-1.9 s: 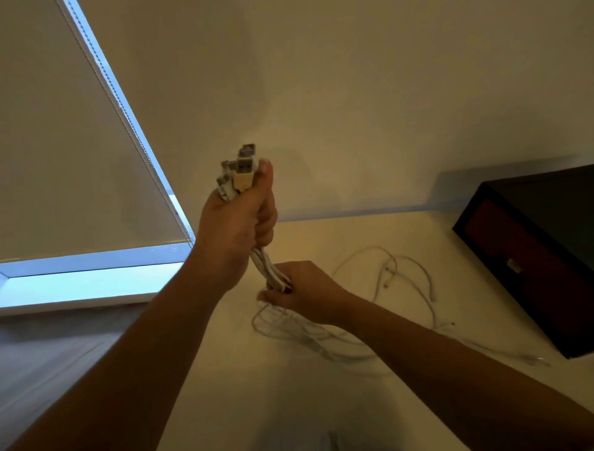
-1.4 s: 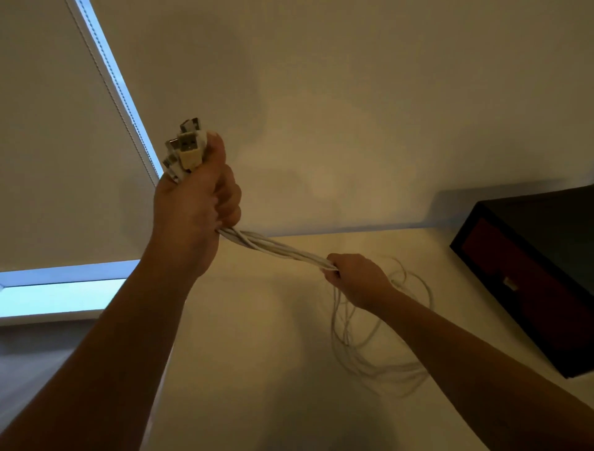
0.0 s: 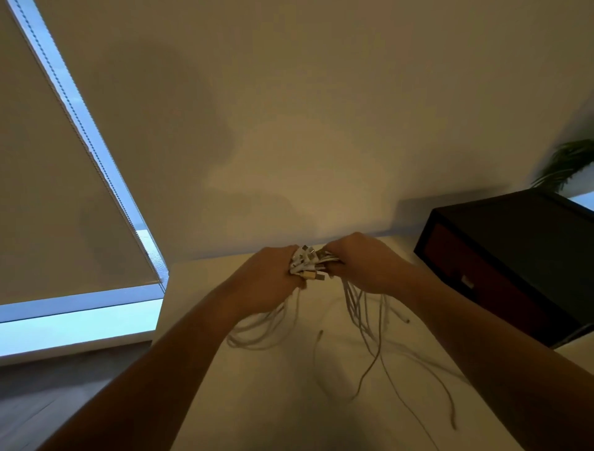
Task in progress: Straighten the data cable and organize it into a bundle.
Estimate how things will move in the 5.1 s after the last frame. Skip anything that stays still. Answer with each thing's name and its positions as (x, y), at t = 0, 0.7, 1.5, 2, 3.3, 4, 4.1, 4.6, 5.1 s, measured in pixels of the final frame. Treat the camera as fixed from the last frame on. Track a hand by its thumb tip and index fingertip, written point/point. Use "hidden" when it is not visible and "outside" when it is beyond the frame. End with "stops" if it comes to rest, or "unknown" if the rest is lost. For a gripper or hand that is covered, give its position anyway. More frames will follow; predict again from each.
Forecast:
bundle of white data cables: (311, 265) (292, 246) (256, 196) (250, 238) (401, 225) (327, 243) (323, 240) (316, 249) (320, 263)
left hand: (307, 275)/(306, 275) (285, 252)/(272, 258) (220, 210)/(219, 214) (227, 240)/(224, 229) (422, 231)/(410, 238) (331, 172)/(329, 198) (325, 169)/(325, 192) (335, 191)/(322, 208) (334, 202)/(326, 218)
right hand: (323, 264)/(330, 272) (334, 265)/(346, 275) (446, 180)/(447, 184) (411, 220)/(421, 227) (421, 232)/(424, 229) (462, 246)/(458, 253) (461, 250)/(467, 261) (447, 280)/(450, 292) (453, 281)/(442, 290)

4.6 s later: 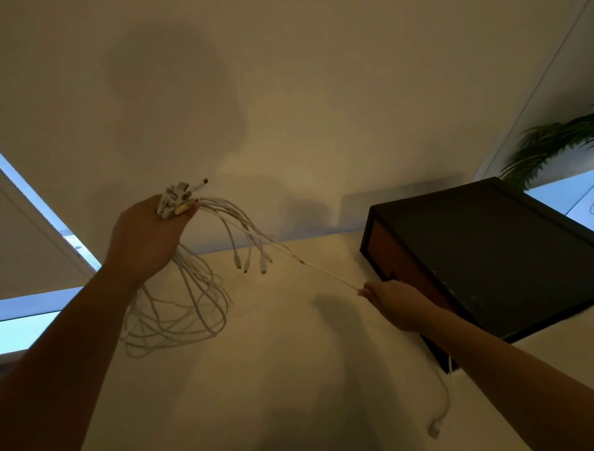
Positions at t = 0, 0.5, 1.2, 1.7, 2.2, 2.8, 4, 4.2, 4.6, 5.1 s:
bundle of white data cables: (190, 265) (191, 282) (194, 289) (183, 298) (170, 308) (165, 294) (152, 282) (187, 322) (242, 340) (242, 337)
left hand: (199, 200)/(188, 220) (199, 213)/(188, 232) (210, 227)/(198, 243) (193, 235)/(180, 251) (183, 241)/(166, 252) (172, 228)/(155, 243) (159, 223)/(152, 231) (179, 230)/(174, 217) (309, 287)/(310, 284) (279, 276)/(278, 294)
right hand: (359, 289)/(366, 300) (363, 291)/(353, 300) (379, 277)/(378, 292) (378, 270)/(368, 282) (389, 269)/(380, 283) (413, 294)/(404, 308) (402, 353)/(410, 367) (402, 338)/(402, 341) (327, 292)/(331, 310) (339, 297)/(351, 318)

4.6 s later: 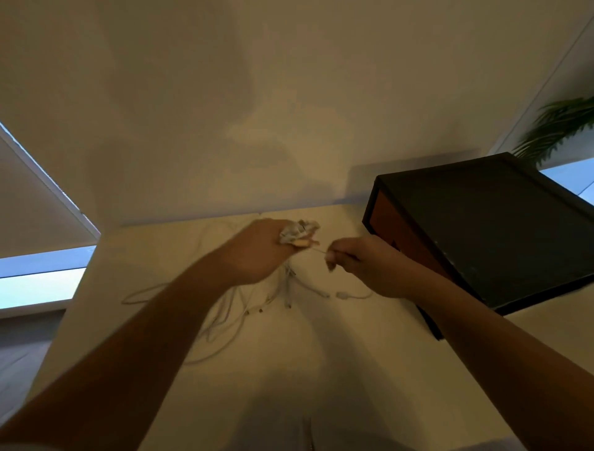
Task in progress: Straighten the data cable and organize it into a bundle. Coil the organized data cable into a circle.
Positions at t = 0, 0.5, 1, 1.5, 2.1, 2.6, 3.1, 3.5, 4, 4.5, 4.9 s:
bundle of white data cables: (243, 293) (243, 291) (237, 292) (179, 282) (145, 264) (206, 277) (201, 267) (186, 245) (170, 292) (182, 257) (170, 285)
left hand: (311, 246)/(312, 244) (281, 234)/(279, 250) (268, 242)/(269, 258) (212, 180)/(194, 212) (53, 196)/(59, 222) (133, 271)/(125, 257) (147, 292)/(179, 270) (159, 271)/(149, 293) (158, 254)/(139, 287) (141, 229)/(140, 270) (140, 204)/(133, 220)
right hand: (328, 253)/(331, 270) (339, 260)/(350, 280) (362, 271)/(370, 289) (247, 294)/(249, 243) (166, 271)/(201, 284) (230, 275)/(251, 291) (218, 258)/(240, 273) (202, 229)/(235, 238) (197, 268)/(200, 222) (186, 255)/(208, 269) (175, 307)/(191, 308)

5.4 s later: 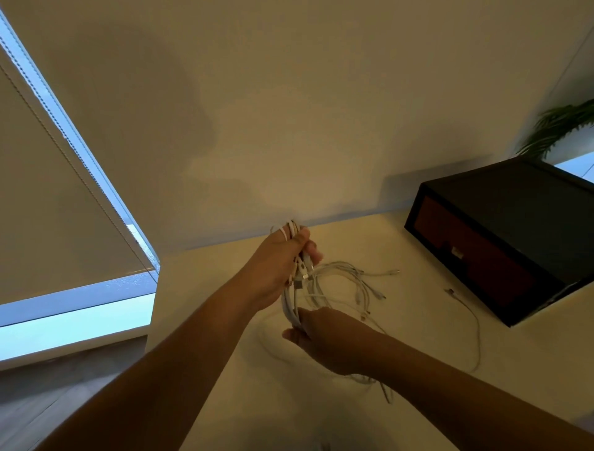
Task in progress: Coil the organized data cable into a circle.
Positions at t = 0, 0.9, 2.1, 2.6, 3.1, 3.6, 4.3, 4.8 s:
bundle of white data cables: (302, 288) (335, 250) (334, 291) (308, 273) (305, 279) (320, 275) (328, 289) (333, 289)
left hand: (307, 227)/(316, 243) (324, 248)/(329, 277) (344, 249)/(360, 242) (316, 226)/(323, 229) (315, 242)/(322, 238) (327, 266)/(334, 262) (332, 292)/(338, 288) (331, 289)/(341, 291)
right hand: (282, 331)/(296, 331) (331, 242)/(344, 257) (330, 265)/(326, 264) (282, 336)/(297, 329) (290, 291)/(288, 280) (308, 272)/(324, 260) (317, 257)/(328, 269) (328, 278)/(331, 277)

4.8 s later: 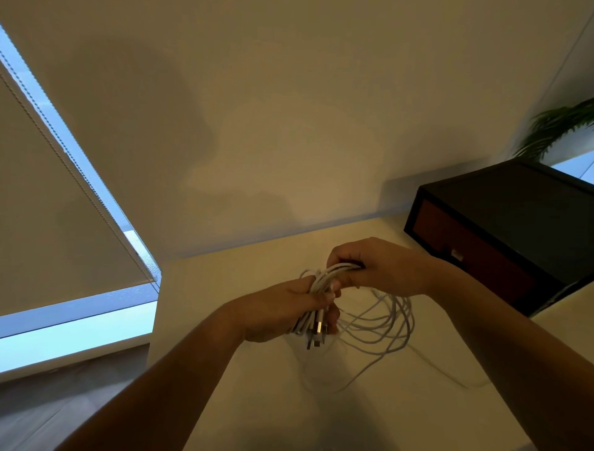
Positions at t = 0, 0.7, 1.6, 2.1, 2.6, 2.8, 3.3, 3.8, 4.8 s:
bundle of white data cables: (332, 293) (331, 283) (326, 290) (326, 285) (305, 284) (304, 283) (307, 291) (324, 290) (312, 249)
left hand: (331, 293)/(341, 295) (338, 286)/(332, 302) (322, 266)/(325, 285) (321, 253)/(327, 272) (304, 246)/(304, 266) (307, 254)/(304, 273) (314, 253)/(321, 274) (319, 272)/(319, 292) (286, 230)/(294, 260)
right hand: (327, 283)/(331, 281) (327, 291)/(322, 286) (320, 285)/(317, 280) (318, 285)/(311, 267) (310, 313)/(314, 282) (307, 311)/(308, 295) (301, 316)/(309, 299) (325, 276)/(328, 277) (390, 217)/(384, 219)

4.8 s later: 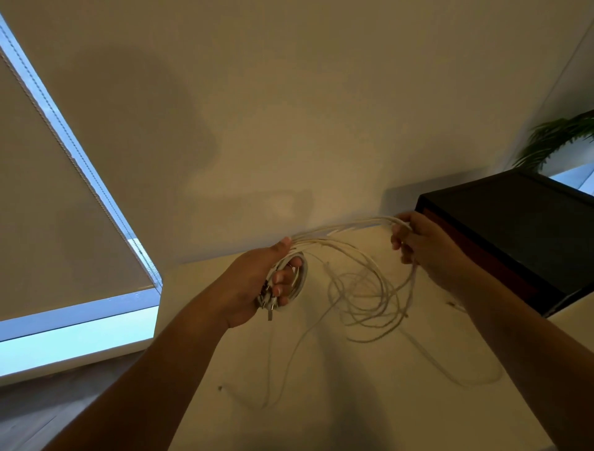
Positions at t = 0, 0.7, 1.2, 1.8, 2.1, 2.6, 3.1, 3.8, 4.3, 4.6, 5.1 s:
bundle of white data cables: (316, 256) (318, 263) (311, 250) (298, 233) (303, 234) (294, 232) (299, 239) (312, 238) (312, 260) (318, 270) (313, 267)
left hand: (290, 236)/(299, 266) (299, 245)/(306, 274) (278, 221)/(291, 248) (259, 206)/(274, 231) (264, 209)/(279, 235) (254, 204)/(270, 227) (258, 212)/(274, 235) (273, 214)/(289, 240) (299, 241)/(303, 272) (310, 253)/(311, 283) (305, 244)/(313, 280)
right hand: (392, 225)/(386, 227) (355, 266)/(328, 250) (399, 260)/(398, 261) (407, 238)/(414, 238) (407, 218)/(399, 236) (420, 307)/(422, 325) (413, 243)/(411, 252) (401, 266)/(405, 241) (320, 257)/(303, 233) (318, 263)/(303, 237) (326, 259)/(324, 258)

